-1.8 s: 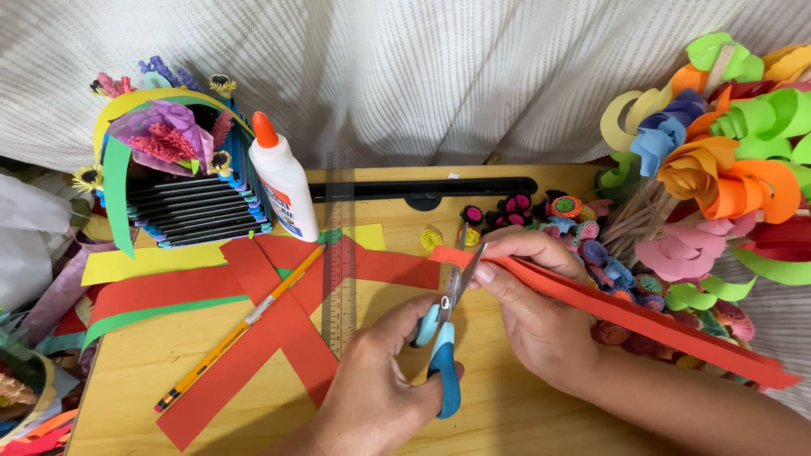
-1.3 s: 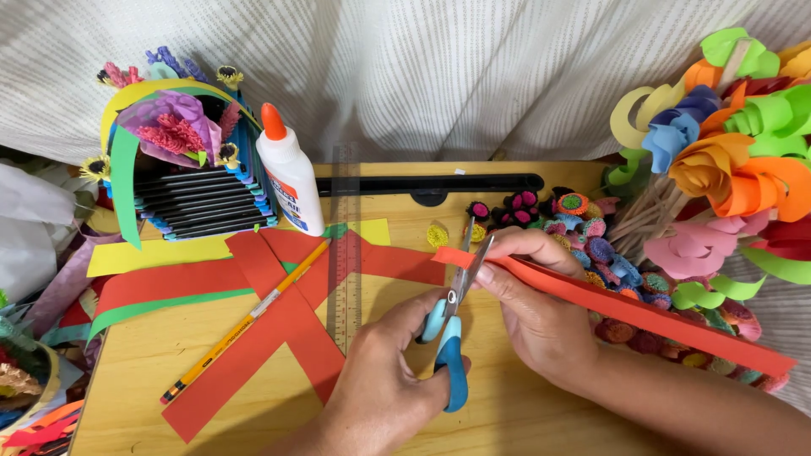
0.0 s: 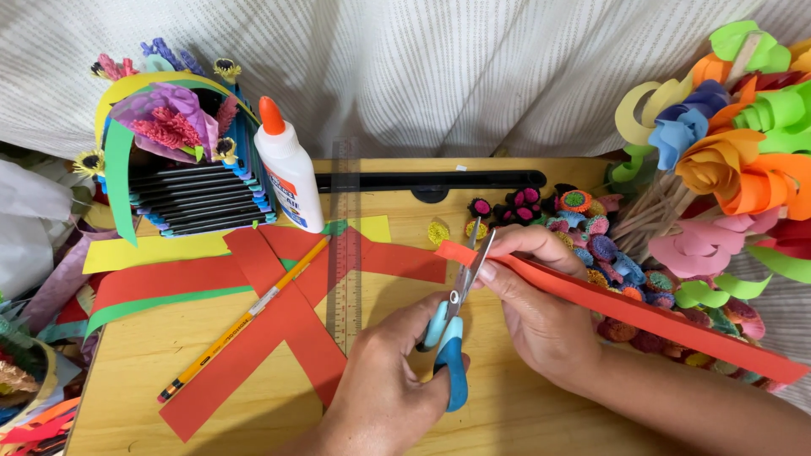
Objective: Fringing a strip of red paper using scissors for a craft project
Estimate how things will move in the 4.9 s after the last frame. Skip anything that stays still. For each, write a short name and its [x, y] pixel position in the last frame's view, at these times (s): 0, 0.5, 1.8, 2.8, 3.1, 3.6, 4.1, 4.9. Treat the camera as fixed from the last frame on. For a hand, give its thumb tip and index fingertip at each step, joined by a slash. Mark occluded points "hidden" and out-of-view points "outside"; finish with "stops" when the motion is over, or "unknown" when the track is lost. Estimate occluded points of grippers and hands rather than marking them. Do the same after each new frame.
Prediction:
left hand: [461, 360]/[463, 301] [453, 360]/[466, 306] [463, 362]/[461, 304] [457, 361]/[466, 331] [459, 362]/[464, 309] [446, 362]/[465, 320] [453, 360]/[461, 337] [463, 365]/[471, 316]

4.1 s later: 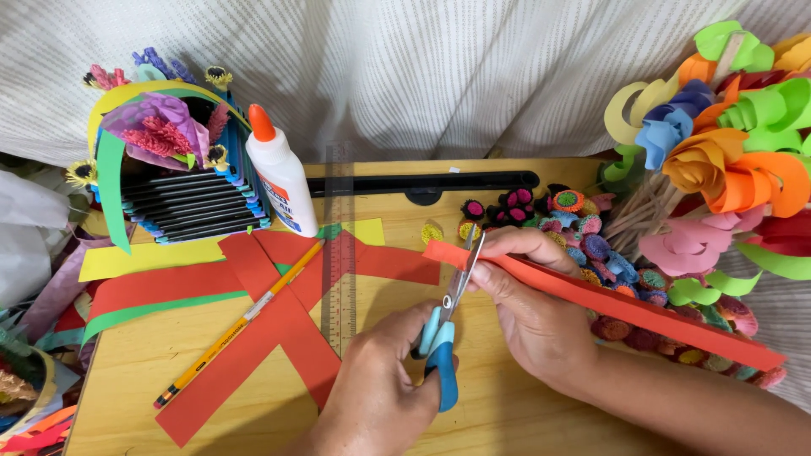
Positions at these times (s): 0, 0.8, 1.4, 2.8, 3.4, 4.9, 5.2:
left hand: [447, 362]/[454, 339] [457, 366]/[464, 318] [451, 363]/[456, 340] [456, 366]/[460, 321] [451, 363]/[460, 339] [456, 364]/[461, 309] [455, 366]/[459, 314]

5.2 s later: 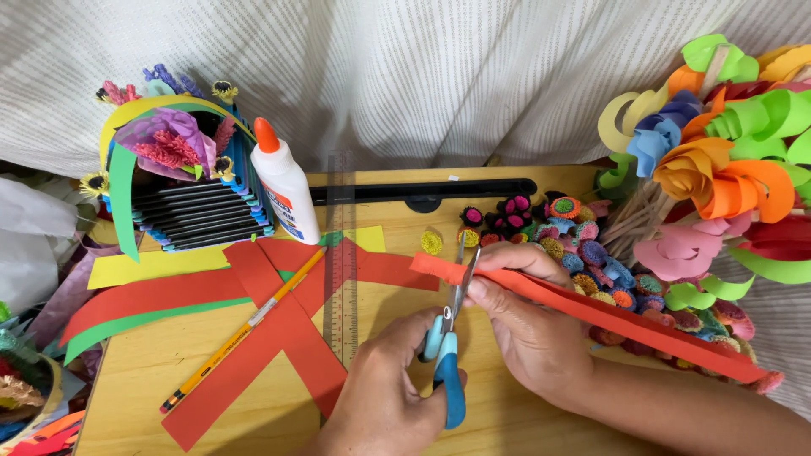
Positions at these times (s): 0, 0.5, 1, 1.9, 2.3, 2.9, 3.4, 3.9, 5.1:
blue-handled scissors: [449, 329] [448, 330] [449, 329] [450, 323] [466, 311] [469, 298] stops
long narrow folded red paper strip: [588, 309] [585, 309] [584, 308] [585, 303] [611, 289] [614, 273] [612, 273] stops
left hand: [455, 372]/[459, 320] [460, 375]/[457, 322] [457, 374]/[454, 348] [463, 367]/[459, 332] [474, 359]/[476, 320] [473, 343]/[487, 304] [478, 351]/[478, 313] [479, 350]/[475, 323] [481, 355]/[480, 315]
right hand: [475, 290]/[484, 271] [473, 290]/[483, 273] [473, 290]/[484, 270] [474, 285]/[484, 264] [495, 269]/[506, 247] [503, 252]/[510, 232] [504, 260]/[514, 237] stops

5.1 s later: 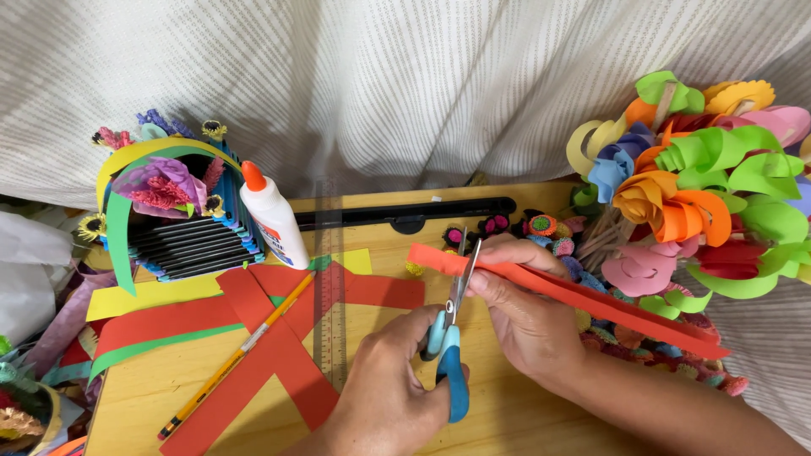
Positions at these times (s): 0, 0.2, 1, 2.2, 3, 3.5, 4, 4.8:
left hand: [460, 370]/[458, 332] [458, 369]/[460, 332] [454, 362]/[448, 353] [457, 367]/[457, 334] [452, 366]/[459, 341] [452, 364]/[455, 339] [453, 365]/[451, 350] [449, 363]/[453, 347]

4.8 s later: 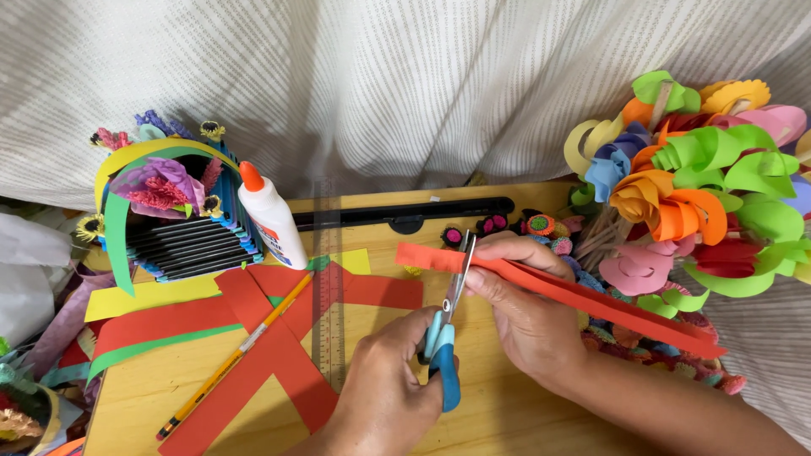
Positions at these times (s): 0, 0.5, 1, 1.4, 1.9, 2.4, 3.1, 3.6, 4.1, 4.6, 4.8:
blue-handled scissors: [445, 320] [444, 320] [444, 319] [445, 320] [444, 320] [445, 320] [446, 321] [445, 314] [435, 394] [436, 404] [436, 404]
long narrow folded red paper strip: [560, 291] [558, 291] [557, 290] [555, 287] [554, 288] [554, 287] [551, 288] [558, 271] [562, 261] [516, 295] [461, 333]
left hand: [447, 363]/[451, 347] [449, 361]/[455, 339] [447, 363]/[450, 344] [451, 361]/[455, 340] [448, 359]/[449, 348] [451, 361]/[451, 343] [454, 369]/[453, 338] [459, 368]/[455, 325] [411, 390]/[417, 368] [428, 309]/[425, 291] [407, 287]/[409, 285]
right hand: [470, 278]/[482, 258] [469, 279]/[480, 257] [469, 279]/[480, 257] [467, 278]/[476, 260] [468, 280]/[482, 258] [469, 279]/[481, 256] [469, 281]/[481, 261] [489, 260]/[488, 243] [496, 245]/[496, 231] [448, 288]/[448, 272] [419, 337]/[413, 284]

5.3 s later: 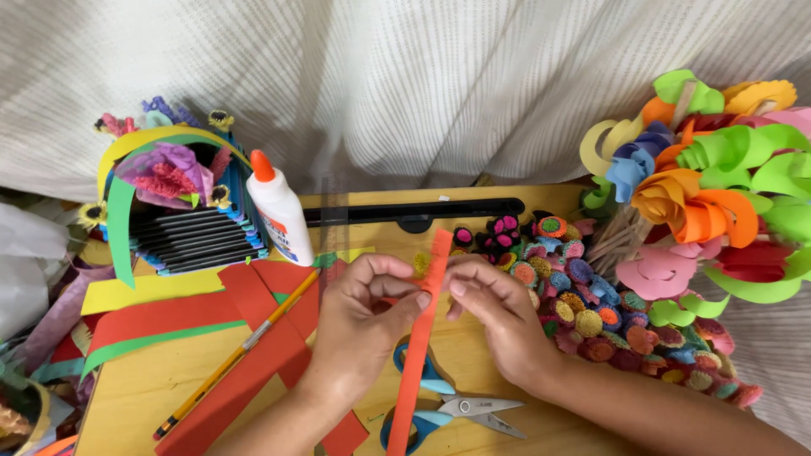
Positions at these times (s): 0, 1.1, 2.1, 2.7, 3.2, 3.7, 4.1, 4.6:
long narrow folded red paper strip: [417, 348] [428, 361] [432, 358] [436, 359] [431, 364] [437, 365] stops
left hand: [428, 296]/[417, 275] [427, 298]/[425, 305] [425, 297]/[431, 297] [415, 285]/[424, 293] [425, 305]/[429, 305] [429, 298]/[429, 308] [413, 286]/[426, 296] [420, 305]/[427, 303]
right hand: [454, 286]/[435, 288] [438, 298]/[435, 305] [437, 297]/[430, 305] [437, 297]/[431, 301] [439, 297]/[430, 304] [433, 301]/[435, 309] [438, 296]/[434, 306] [438, 294]/[432, 303]

